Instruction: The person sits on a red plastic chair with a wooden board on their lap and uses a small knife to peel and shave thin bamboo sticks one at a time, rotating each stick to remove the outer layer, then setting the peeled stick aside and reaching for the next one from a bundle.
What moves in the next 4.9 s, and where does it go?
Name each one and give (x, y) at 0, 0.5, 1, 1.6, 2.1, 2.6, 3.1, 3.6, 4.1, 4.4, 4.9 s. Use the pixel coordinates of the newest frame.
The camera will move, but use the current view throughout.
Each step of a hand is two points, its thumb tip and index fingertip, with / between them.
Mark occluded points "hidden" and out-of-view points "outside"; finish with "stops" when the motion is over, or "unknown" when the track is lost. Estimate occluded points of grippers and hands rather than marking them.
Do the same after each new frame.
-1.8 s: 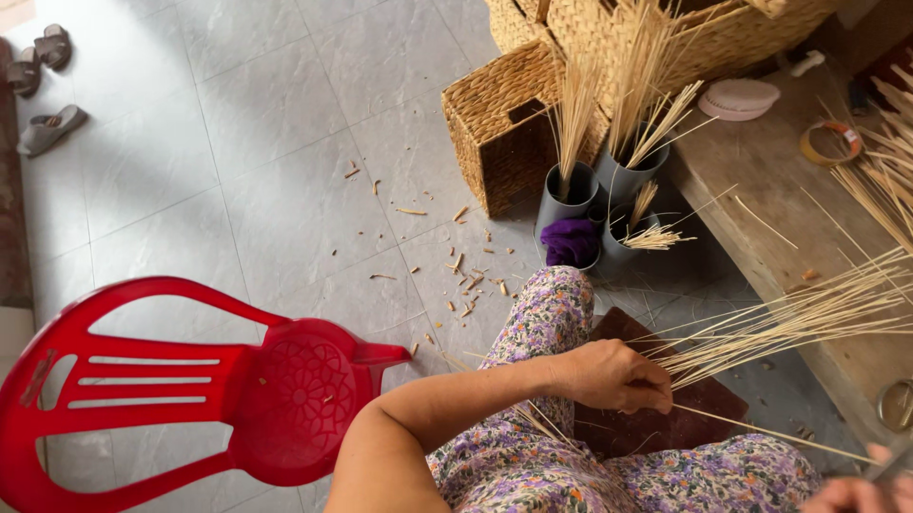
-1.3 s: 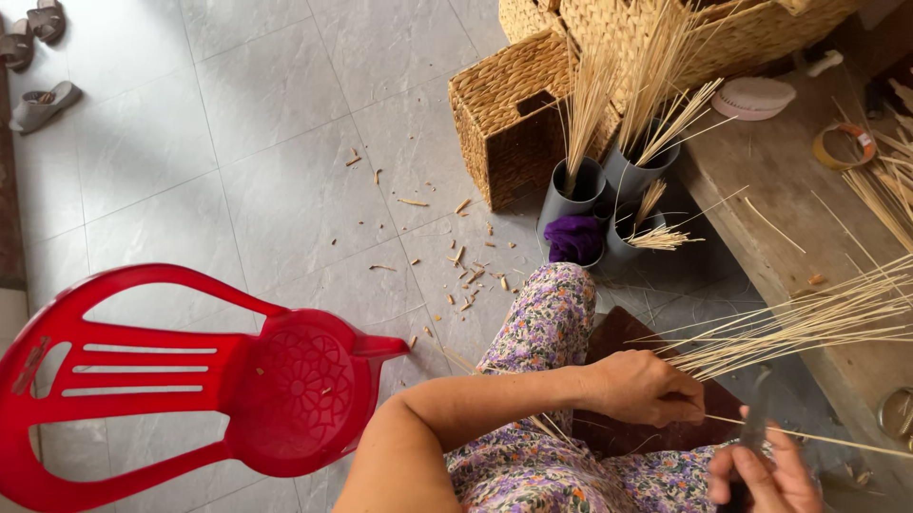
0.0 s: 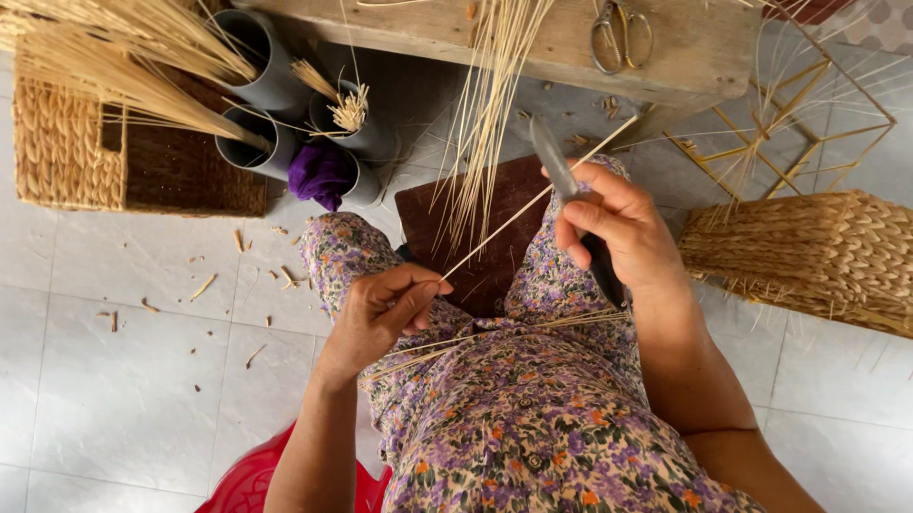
small knife with black handle: (579, 211) (612, 210) (612, 213) (565, 226) (566, 216) (552, 229) (539, 232) (551, 224) (533, 229) (607, 174) (552, 208)
thin bamboo stick: (478, 247) (470, 228) (478, 246) (523, 208) (555, 180) (569, 163) (569, 142) (577, 137) (571, 135) (610, 120) (593, 121)
left hand: (431, 285)/(444, 289) (424, 273)/(436, 276) (430, 277)/(441, 282) (473, 257)/(483, 256) (460, 254)/(468, 259) (488, 242)/(495, 237) (483, 233)/(486, 229) (487, 229)/(491, 224) (479, 225)/(482, 221) (469, 242)/(473, 237) (445, 253)/(453, 250)
right hand: (572, 207)/(552, 175) (608, 203)/(601, 145) (605, 191)/(588, 157) (553, 218)/(532, 188) (559, 212)/(539, 181) (548, 224)/(526, 188) (532, 226)/(512, 189) (546, 214)/(525, 175) (524, 228)/(502, 192) (596, 164)/(581, 125) (544, 201)/(529, 161)

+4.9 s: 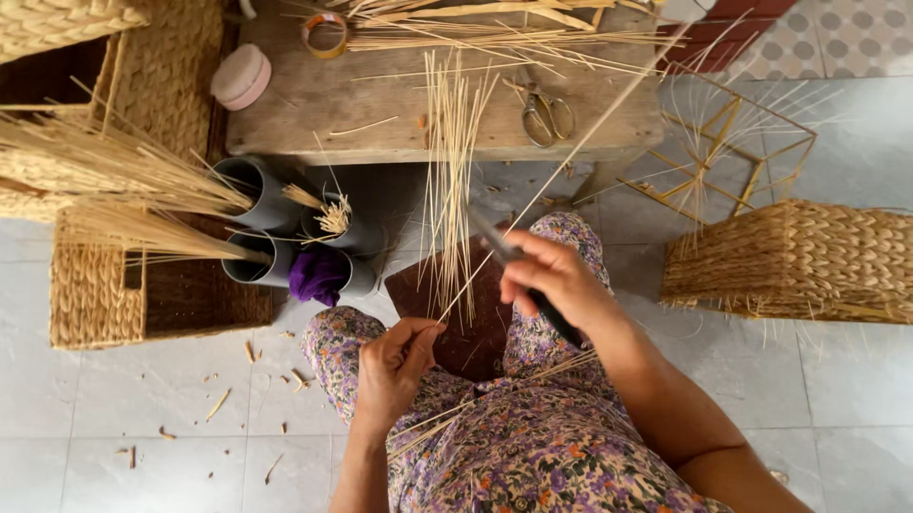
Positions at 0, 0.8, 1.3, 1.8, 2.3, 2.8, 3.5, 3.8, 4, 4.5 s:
small knife with black handle: (519, 274) (506, 286) (536, 278) (475, 302) (493, 309) (585, 278) (672, 255) (626, 288) (615, 297) (610, 299)
thin bamboo stick: (535, 197) (518, 199) (559, 200) (554, 174) (521, 193) (562, 245) (433, 300) (430, 232) hidden hidden
left hand: (433, 331)/(440, 326) (427, 333)/(436, 325) (423, 326)/(430, 318) (414, 323)/(424, 324) (422, 331)/(435, 333) (443, 370)/(452, 370) (409, 359)/(420, 360) (424, 289)/(430, 287) (440, 275)/(434, 269) (513, 403)/(509, 400)
right hand: (511, 268)/(491, 238) (489, 285)/(470, 258) (523, 265)/(514, 232) (471, 305)/(452, 287) (495, 312)/(474, 284) (577, 266)/(561, 233) (672, 231)/(666, 202) (622, 262)/(608, 243) (607, 273)/(593, 256) (601, 279)/(588, 263)

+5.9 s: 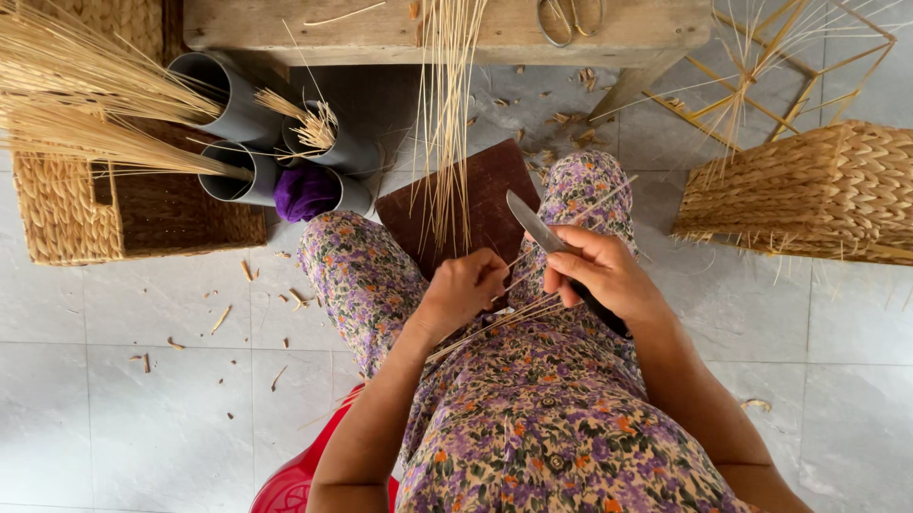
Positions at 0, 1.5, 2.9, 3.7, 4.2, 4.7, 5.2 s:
small knife with black handle: (565, 262) (637, 183) (653, 197) (605, 200) (579, 234) stops
thin bamboo stick: (514, 262) (443, 182) (414, 161) (527, 149) (537, 167) (544, 174) (542, 175)
left hand: (501, 272)/(502, 273) (430, 217)/(442, 211) (304, 92)/(296, 76) (481, 146)/(476, 124) (538, 170)/(528, 154) (542, 172)/(533, 158) (544, 174)/(530, 162)
right hand: (554, 257)/(538, 244) (633, 173)/(613, 151) (627, 176)/(610, 163) (620, 187)/(569, 124) (588, 223)/(554, 141) (594, 229)/(564, 151) (591, 227)/(559, 152)

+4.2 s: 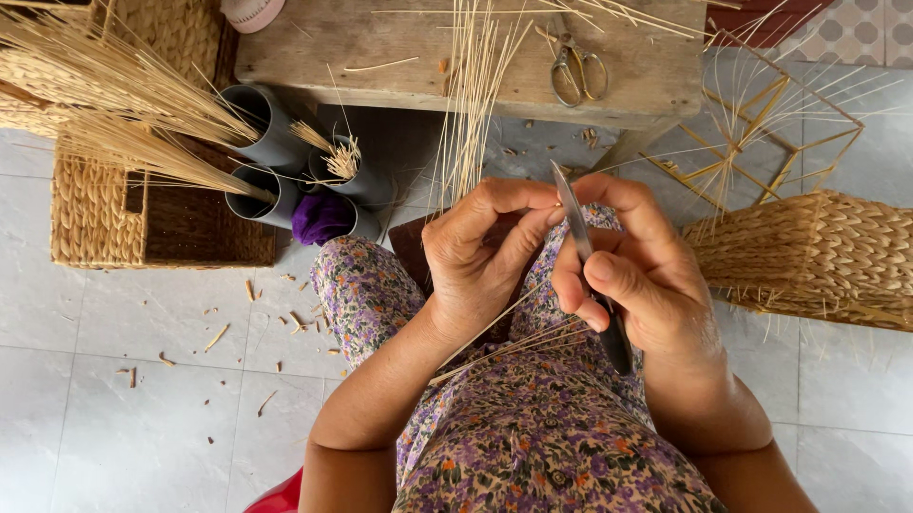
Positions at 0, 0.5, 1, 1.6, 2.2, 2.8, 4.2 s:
left hand: (557, 211)/(550, 197) (560, 213)/(553, 200) (562, 214)/(551, 203) (554, 212)/(543, 207) (564, 211)/(552, 208) (571, 218)/(558, 216) (571, 223)/(556, 218)
right hand: (601, 256)/(571, 188) (605, 262)/(579, 197) (601, 261)/(575, 197) (599, 262)/(570, 203) (603, 257)/(579, 207) (618, 265)/(584, 208) (604, 269)/(583, 210)

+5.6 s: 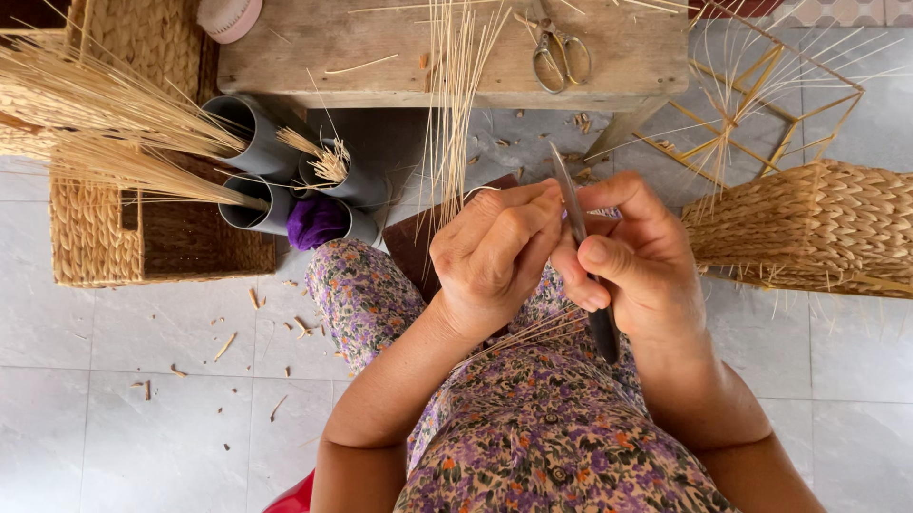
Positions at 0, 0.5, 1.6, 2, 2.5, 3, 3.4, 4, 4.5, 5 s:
small knife with black handle: (583, 249) (589, 253) (579, 248) (585, 238) (568, 257) (568, 256) (570, 256) (558, 252) (552, 233) (555, 245)
thin bamboo stick: (553, 200) (560, 198) (545, 183) (561, 185) (545, 191) (551, 195) (550, 198) (523, 202) (586, 153) (579, 157)
left hand: (557, 210)/(549, 205) (562, 206)/(552, 199) (550, 198)/(547, 189) (549, 196)/(542, 174) (538, 214)/(524, 211) (539, 216)/(524, 207) (548, 220)/(529, 214) (510, 217)/(492, 222) (486, 231)/(471, 193) (494, 243)/(494, 233)
right hand: (598, 247)/(581, 201) (606, 241)/(581, 195) (591, 239)/(570, 193) (597, 230)/(582, 189) (564, 243)/(558, 204) (567, 250)/(561, 212) (571, 251)/(564, 217) (543, 237)/(538, 197) (535, 229)/(543, 195) (526, 248)/(549, 189)

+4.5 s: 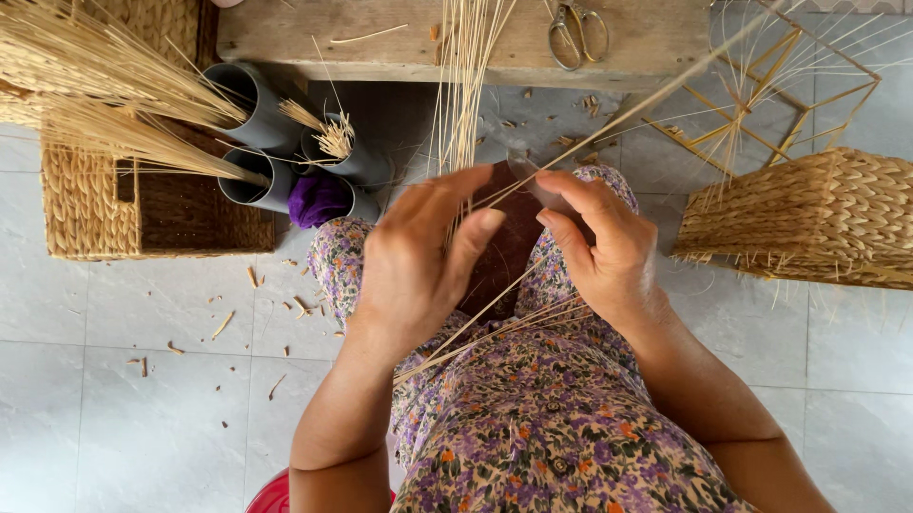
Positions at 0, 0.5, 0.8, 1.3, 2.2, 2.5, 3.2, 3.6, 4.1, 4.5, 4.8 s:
small knife with black handle: (559, 217) (561, 229) (582, 215) (628, 213) (617, 208) (617, 210) (544, 264) (599, 230) (607, 235) (596, 247) (595, 227)
thin bamboo stick: (599, 133) (590, 137) (579, 157) (594, 197) (556, 215) (538, 224) (506, 214) (432, 187) (423, 190) (484, 192) (457, 188)
left hand: (491, 214)/(476, 173) (498, 226)/(498, 216) (454, 261)/(456, 259) (396, 347)/(395, 312) (500, 270)/(507, 263) (467, 284)/(480, 277) (469, 280)/(496, 282) (418, 251)/(436, 243) (426, 239)/(434, 224) (468, 263)/(479, 261) (443, 265)/(452, 268)
right hand: (541, 212)/(551, 177) (531, 232)/(557, 170) (558, 213)/(575, 155) (607, 200)/(624, 151) (592, 199)/(606, 154) (599, 197)/(608, 155) (529, 254)/(509, 197) (595, 199)/(583, 152) (605, 204)/(584, 159) (587, 214)/(565, 167) (579, 209)/(584, 155)

